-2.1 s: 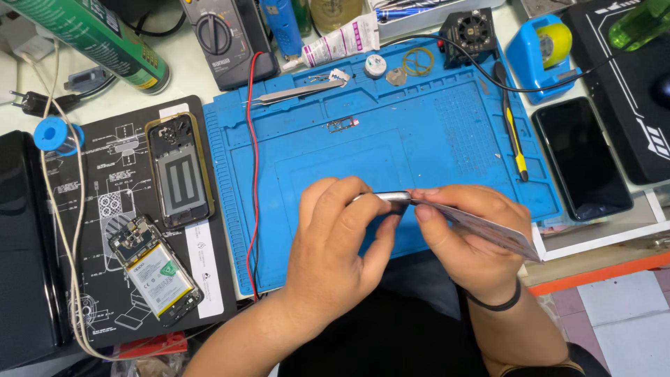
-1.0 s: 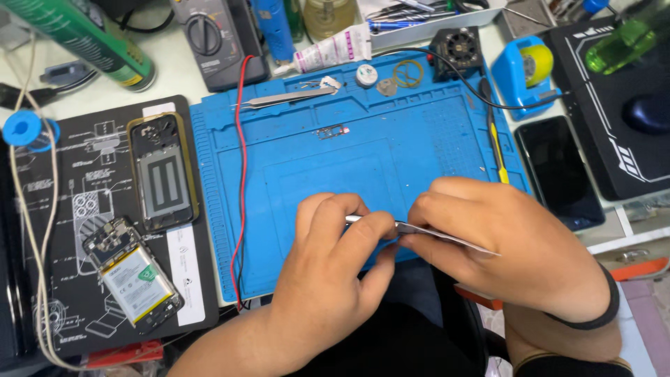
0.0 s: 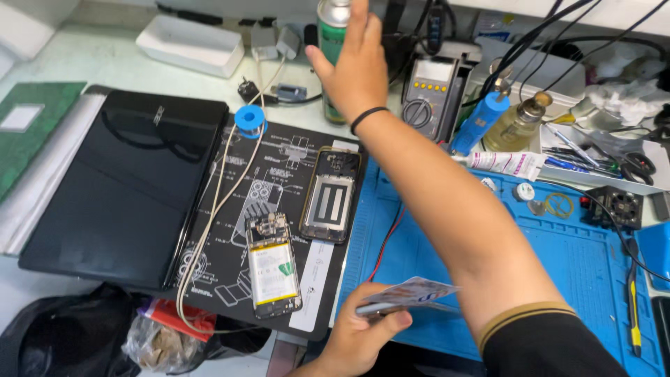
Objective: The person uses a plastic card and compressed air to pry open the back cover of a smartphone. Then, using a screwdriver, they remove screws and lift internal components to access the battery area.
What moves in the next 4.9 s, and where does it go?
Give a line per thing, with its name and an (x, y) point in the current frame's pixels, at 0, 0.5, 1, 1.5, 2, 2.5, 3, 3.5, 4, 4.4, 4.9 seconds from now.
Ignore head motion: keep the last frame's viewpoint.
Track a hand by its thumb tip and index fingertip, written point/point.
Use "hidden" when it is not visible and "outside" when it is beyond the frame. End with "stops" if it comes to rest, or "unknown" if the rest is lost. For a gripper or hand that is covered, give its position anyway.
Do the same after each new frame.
silver-blue smartphone: (385, 311) (426, 280) (460, 297) (485, 302) (487, 308) (487, 312) (506, 295) (502, 298) (497, 315) (494, 317) (483, 312)
printed plastic card: (417, 292) (496, 259) (547, 301) (561, 323) (549, 330) (563, 295) (592, 286) (589, 290) (575, 315) (576, 326) (536, 334)
green spray can with red straw: (337, 58) (663, 254) outside outside outside outside outside outside outside outside outside
left hand: (403, 318)/(398, 297) (437, 292)/(409, 256) (472, 308)/(459, 267) (500, 324)/(507, 312) (488, 341)/(515, 316) (489, 322)/(513, 285) (502, 317)/(528, 280) (498, 317)/(528, 282) (497, 335)/(517, 302) (501, 334)/(518, 313) (490, 337)/(518, 310)
right hand: (301, 39)/outside (602, 259)/outside outside (497, 328)/(515, 302) (494, 346)/(510, 311) (658, 354)/outside outside outside (667, 293)/outside (540, 354)/(581, 311) (495, 333)/(502, 319)

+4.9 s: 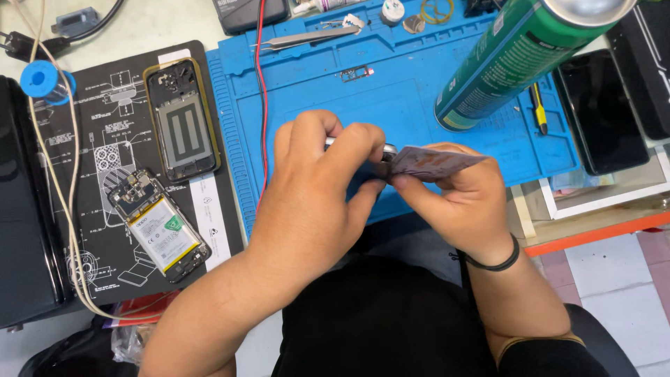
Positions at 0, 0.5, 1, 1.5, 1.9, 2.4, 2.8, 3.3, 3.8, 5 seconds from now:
silver-blue smartphone: (368, 168) (364, 155) (351, 147) (363, 143) (364, 150) (361, 157) (360, 153) (365, 139) (368, 133) (367, 143)
printed plastic card: (434, 163) (437, 129) (435, 94) (430, 125) (421, 137) (422, 150) (417, 158) (422, 153) (426, 151) (422, 158)
green spray can with red straw: (508, 58) (508, 58) (508, 58) (508, 58) (508, 58) (508, 58) (508, 58) (636, 189) (532, 229) (506, 92)
left hand: (377, 189)/(379, 146) (363, 176)/(373, 124) (317, 149)/(370, 94) (383, 165)/(365, 121) (390, 156)/(365, 132) (404, 162)/(367, 147) (414, 140)/(363, 153) (426, 128)/(367, 143) (435, 119)/(374, 125) (427, 132)/(365, 141)
right hand: (399, 182)/(399, 166) (402, 160)/(403, 138) (399, 133)/(398, 118) (398, 154)/(397, 135) (392, 165)/(391, 147) (394, 176)/(395, 163) (546, 126)/(584, 93) (572, 190)/(613, 131) (501, 229)/(502, 160) (510, 112)/(572, 56)

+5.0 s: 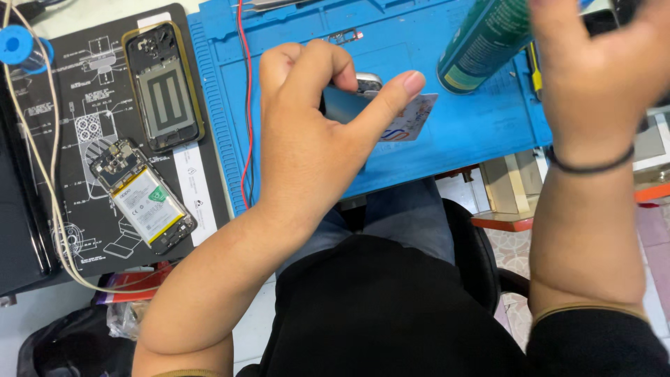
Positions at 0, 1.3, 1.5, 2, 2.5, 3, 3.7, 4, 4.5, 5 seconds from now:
silver-blue smartphone: (350, 103) (347, 117) (347, 117) (347, 126) (282, 127) (277, 138) (315, 142) stops
printed plastic card: (406, 118) (400, 157) (414, 148) (402, 169) (382, 153) (369, 131) (396, 139) (403, 142) (406, 130) (402, 123)
green spray can with red straw: (490, 40) (480, 50) stops
left hand: (411, 90)/(347, 102) (375, 117)/(349, 97) (377, 117)/(351, 96) (382, 126)/(352, 107) (307, 124)/(240, 106) (255, 124)/(206, 129) (328, 142)/(307, 146) (361, 138)/(328, 148) (363, 136)/(330, 152) (369, 130)/(352, 129)
right hand: (496, 67)/(562, 4) (379, 168)/(388, 158) (383, 162)/(396, 153) (377, 176)/(377, 157) (364, 164)/(364, 150) (359, 145)/(358, 132) (387, 152)/(386, 141) (386, 151)/(390, 138) (388, 156)/(392, 127) (386, 155)/(380, 117)

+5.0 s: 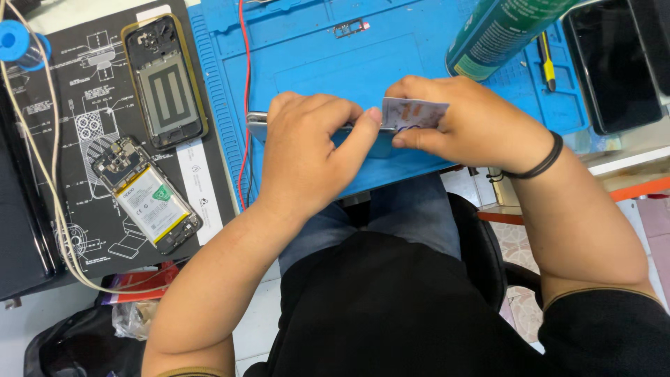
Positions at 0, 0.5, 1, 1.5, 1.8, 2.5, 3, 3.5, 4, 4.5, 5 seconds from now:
silver-blue smartphone: (327, 132) (322, 131) (321, 127) (322, 128) (322, 127) (322, 130) (324, 128) (325, 130) (320, 130) (321, 129) (378, 97)
printed plastic card: (412, 115) (410, 106) (420, 103) (426, 101) (427, 101) (419, 102) (421, 101) (420, 109) (412, 131) (409, 147) (449, 41)
green spray can with red straw: (502, 31) (502, 31) (630, 136) (537, 177) (526, 175) (507, 100) (491, 36) stops
left hand: (381, 122)/(363, 122) (394, 114)/(380, 108) (400, 106)/(387, 102) (409, 100)/(399, 91) (409, 98)/(399, 90) (404, 106)/(390, 100) (402, 108)/(387, 99) (376, 138)/(362, 126) (384, 119)/(353, 133) (389, 122)/(363, 141) (369, 110)/(360, 95)
right hand: (396, 148)/(390, 109) (523, 73)/outside (593, 141)/outside (492, 178)/(500, 108) (478, 174)/(484, 103) unknown

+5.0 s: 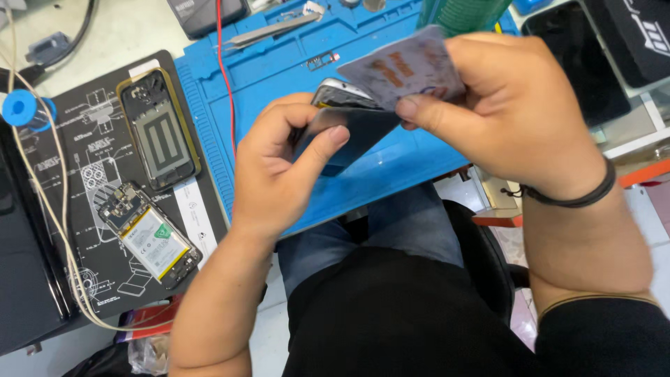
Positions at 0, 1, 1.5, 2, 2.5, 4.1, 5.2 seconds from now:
silver-blue smartphone: (348, 124) (317, 124) (317, 126) (311, 132) (306, 135) (309, 132) (305, 127)
printed plastic card: (403, 69) (365, 60) (366, 65) (319, 53) (329, 53) (334, 49) (354, 105)
green spray can with red straw: (463, 13) (463, 13) (463, 13) (463, 13) (531, 41) (472, 36) (466, 48)
left hand: (340, 137)/(331, 124) (322, 124)/(312, 102) (322, 124)/(309, 102) (329, 96)/(293, 116) (334, 96)/(295, 119) (339, 95)/(300, 117) (332, 124)/(310, 126)
right hand: (406, 114)/(410, 93) (352, 95)/(354, 79) (362, 101)/(356, 85) (374, 101)/(396, 27) (506, 32)/outside (467, 34)/outside (358, 124)/(357, 103)

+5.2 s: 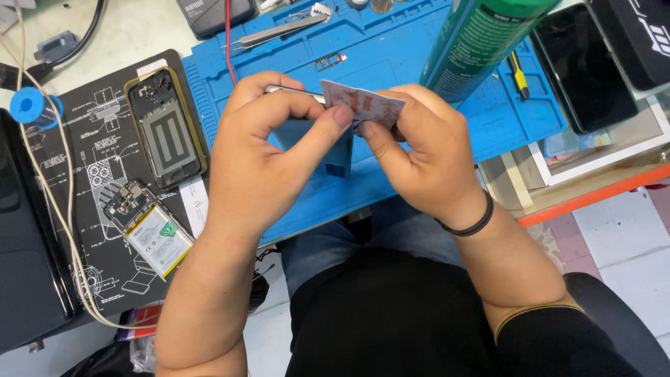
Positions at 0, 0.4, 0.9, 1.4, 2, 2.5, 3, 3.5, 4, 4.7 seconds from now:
printed plastic card: (361, 107) (362, 119) (369, 133) (372, 147) (366, 148) (377, 162) (363, 168) (371, 174) (378, 175) (373, 179)
left hand: (339, 125)/(317, 127) (356, 134)/(323, 129) (319, 151)/(319, 135) (319, 165)/(325, 142) (314, 174)/(321, 155) (322, 184)/(324, 155) (326, 189)/(325, 175) (326, 188)/(326, 174) (327, 188)/(327, 174) (330, 192)/(326, 179)
right hand: (364, 126)/(364, 105) (364, 134)/(364, 116) (360, 145)/(358, 128) (363, 157)/(358, 142) (360, 159)/(358, 144) (364, 172)/(358, 157) (363, 177)/(357, 161) (361, 182)/(358, 168) (370, 182)/(364, 169) (368, 184)/(358, 173)

